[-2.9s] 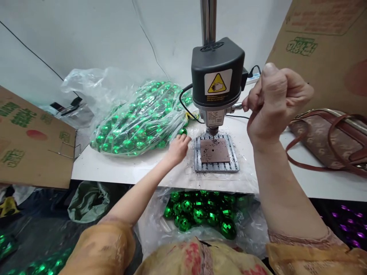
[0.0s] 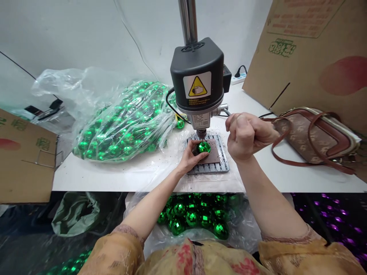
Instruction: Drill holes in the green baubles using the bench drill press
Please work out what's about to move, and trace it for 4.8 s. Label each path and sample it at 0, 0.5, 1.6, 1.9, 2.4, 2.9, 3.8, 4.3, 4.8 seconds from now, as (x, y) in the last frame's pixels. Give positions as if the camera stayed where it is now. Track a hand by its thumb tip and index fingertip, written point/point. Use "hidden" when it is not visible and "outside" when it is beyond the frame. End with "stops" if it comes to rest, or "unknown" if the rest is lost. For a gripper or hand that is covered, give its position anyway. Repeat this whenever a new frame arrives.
drill press feed lever: (228, 114) (228, 110) (226, 106) (226, 106) (227, 105) (229, 106) (227, 110) (227, 113) (226, 109)
green faceted bauble: (180, 123) (180, 123) (182, 127) (182, 128) (196, 143) (203, 147) stops
left hand: (209, 153)/(201, 143) (206, 156)/(197, 148) (183, 126)/(184, 123) (186, 127)/(183, 124) (198, 146)/(191, 139) (206, 153)/(200, 141) (209, 153)/(201, 143) stops
right hand: (238, 122)/(245, 140) (242, 69)/(244, 106) (239, 56)/(241, 93) (241, 45)/(240, 94) (249, 41)/(241, 93) (242, 45)/(243, 94) (246, 97)/(250, 128) (241, 113)/(247, 137) (241, 76)/(243, 111)

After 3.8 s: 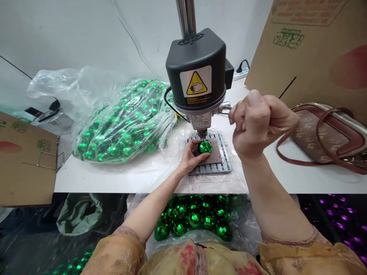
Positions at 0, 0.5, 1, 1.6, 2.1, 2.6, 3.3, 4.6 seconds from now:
green faceted bauble: (205, 148) (205, 148) (205, 149) (180, 225) hidden hidden hidden hidden
green faceted bauble: hidden hidden hidden hidden hidden hidden (195, 143) (205, 148)
left hand: (210, 153)/(202, 143) (210, 153)/(202, 143) (210, 153)/(202, 143) (182, 231)/(185, 216) (178, 147)/(184, 146) (181, 129)/(182, 122) (197, 148)/(193, 134) (210, 154)/(204, 141)
right hand: (252, 94)/(255, 128) (246, 113)/(252, 137) (246, 69)/(248, 110) (249, 41)/(254, 80) (249, 41)/(250, 88) (247, 41)/(244, 91) (251, 29)/(248, 90) (250, 97)/(255, 129)

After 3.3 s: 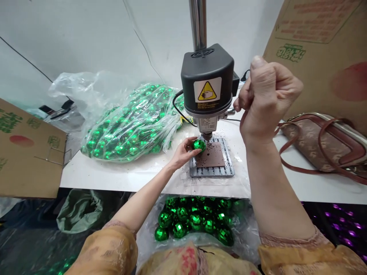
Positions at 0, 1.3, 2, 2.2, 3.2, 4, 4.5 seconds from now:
drill press feed lever: (235, 110) (235, 116) (235, 118) (235, 119) (233, 115) (234, 111) (236, 111)
green faceted bauble: (199, 145) (209, 151) (209, 152) (209, 151) (178, 217) hidden hidden
green faceted bauble: hidden hidden hidden hidden hidden (182, 127) (194, 150)
left hand: (202, 150)/(198, 137) (214, 157)/(207, 144) (214, 157)/(207, 144) (214, 156)/(208, 144) (182, 223)/(184, 209) (187, 131)/(186, 124) (194, 148)/(193, 142)
right hand: (256, 49)/(252, 98) (254, 104)/(258, 133) (248, 122)/(254, 142) (244, 129)/(252, 147) (256, 64)/(254, 102) (255, 68)/(251, 106) (260, 66)/(253, 105)

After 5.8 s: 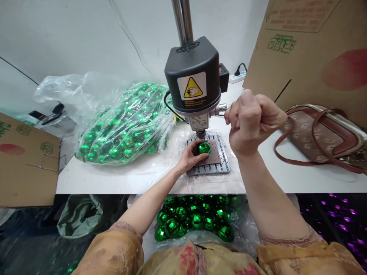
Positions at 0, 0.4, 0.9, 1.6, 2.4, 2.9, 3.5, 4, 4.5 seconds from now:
green faceted bauble: (204, 149) (204, 148) (204, 148) (203, 149) (219, 218) hidden hidden hidden hidden
green faceted bauble: hidden hidden hidden hidden hidden hidden (176, 133) (189, 144) (188, 148)
left hand: (209, 154)/(204, 142) (209, 154)/(204, 142) (209, 154)/(204, 141) (210, 153)/(204, 141) (222, 239)/(229, 219) (177, 145)/(181, 142) (181, 136)/(180, 131) (189, 142)/(185, 138) (193, 145)/(191, 139)
right hand: (245, 96)/(247, 126) (244, 105)/(247, 130) (238, 118)/(243, 139) (243, 91)/(241, 123) (248, 67)/(246, 95) (244, 64)/(240, 100) (241, 64)/(239, 106) (244, 65)/(240, 105) (246, 64)/(241, 106)

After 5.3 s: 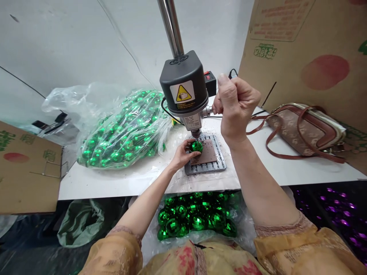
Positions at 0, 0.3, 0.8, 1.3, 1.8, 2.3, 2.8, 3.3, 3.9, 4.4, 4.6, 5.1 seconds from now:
green faceted bauble: (197, 147) (200, 148) (200, 148) (201, 148) (201, 148) (200, 147) (209, 210) hidden hidden hidden hidden hidden
green faceted bauble: hidden hidden hidden hidden hidden hidden hidden hidden hidden hidden (172, 137) (186, 147)
left hand: (201, 152)/(196, 140) (206, 154)/(201, 142) (206, 152)/(200, 142) (206, 153)/(200, 142) (207, 153)/(200, 142) (207, 152)/(200, 142) (214, 223)/(215, 203) (214, 231)/(219, 207) (169, 150)/(171, 148) (171, 145)/(169, 142) (175, 142)/(174, 135) (185, 145)/(183, 140)
right hand: (224, 73)/(223, 106) (223, 74)/(224, 106) (222, 85)/(224, 115) (225, 105)/(233, 127) (222, 116)/(232, 135) (223, 106)/(228, 130) (217, 79)/(227, 105) (218, 83)/(223, 109) (222, 80)/(224, 112) (221, 79)/(223, 113) (220, 79)/(223, 113) (224, 78)/(224, 112)

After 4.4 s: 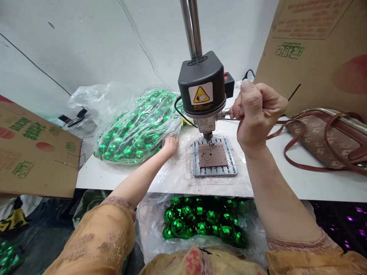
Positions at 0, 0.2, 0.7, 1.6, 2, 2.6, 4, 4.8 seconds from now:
green faceted bauble: hidden (182, 137) (196, 148) (207, 149) (209, 151) (211, 150) (209, 165) hidden
left hand: (180, 145)/(179, 141) (185, 142)/(184, 135) (196, 146)/(193, 140) (212, 154)/(206, 143) (215, 156)/(209, 144) (217, 156)/(209, 145) (216, 173)/(207, 161) (189, 152)/(193, 150)
right hand: (245, 80)/(242, 115) (244, 80)/(242, 115) (250, 79)/(244, 115) (246, 82)/(242, 114) (245, 81)/(243, 114) (245, 91)/(247, 120) (242, 75)/(246, 106) (244, 79)/(242, 110)

